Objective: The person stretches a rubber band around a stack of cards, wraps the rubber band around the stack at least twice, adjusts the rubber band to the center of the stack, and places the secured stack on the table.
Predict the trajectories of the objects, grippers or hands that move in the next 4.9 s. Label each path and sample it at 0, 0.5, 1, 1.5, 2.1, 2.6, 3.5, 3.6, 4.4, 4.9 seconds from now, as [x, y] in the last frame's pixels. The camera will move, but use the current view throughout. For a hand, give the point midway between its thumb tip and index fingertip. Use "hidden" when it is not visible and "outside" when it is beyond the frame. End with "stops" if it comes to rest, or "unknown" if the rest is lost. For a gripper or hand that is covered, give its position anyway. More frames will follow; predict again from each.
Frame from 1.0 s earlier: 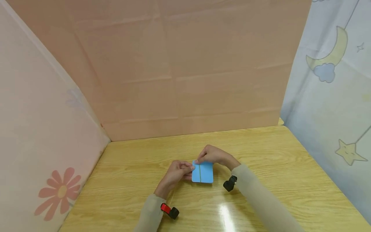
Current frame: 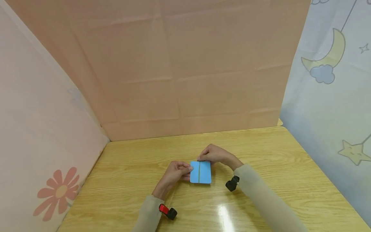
stack of blue cards: [201, 173] [202, 172] [202, 175] [202, 172] [200, 173] [201, 175] [197, 170] [197, 170] [202, 162] [203, 160]
yellow-brown rubber band: [199, 173] [200, 173] [201, 175] [202, 172] [200, 173] [200, 174] [197, 170] [197, 170] [201, 162] [202, 159]
right hand: [201, 163] [202, 165] [205, 167] [205, 165] [208, 165] [205, 165] [209, 166] [209, 167] [214, 160] [215, 159]

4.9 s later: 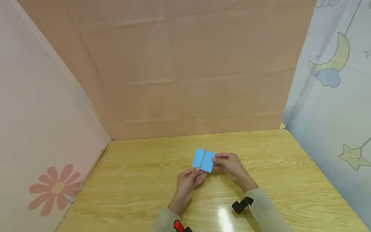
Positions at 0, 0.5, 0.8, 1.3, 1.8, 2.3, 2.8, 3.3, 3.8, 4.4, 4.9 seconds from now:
left hand: [203, 170] [203, 169] [204, 169] [206, 170] [205, 170] [201, 169] [195, 165] [195, 166] [196, 166] [196, 160] [196, 157]

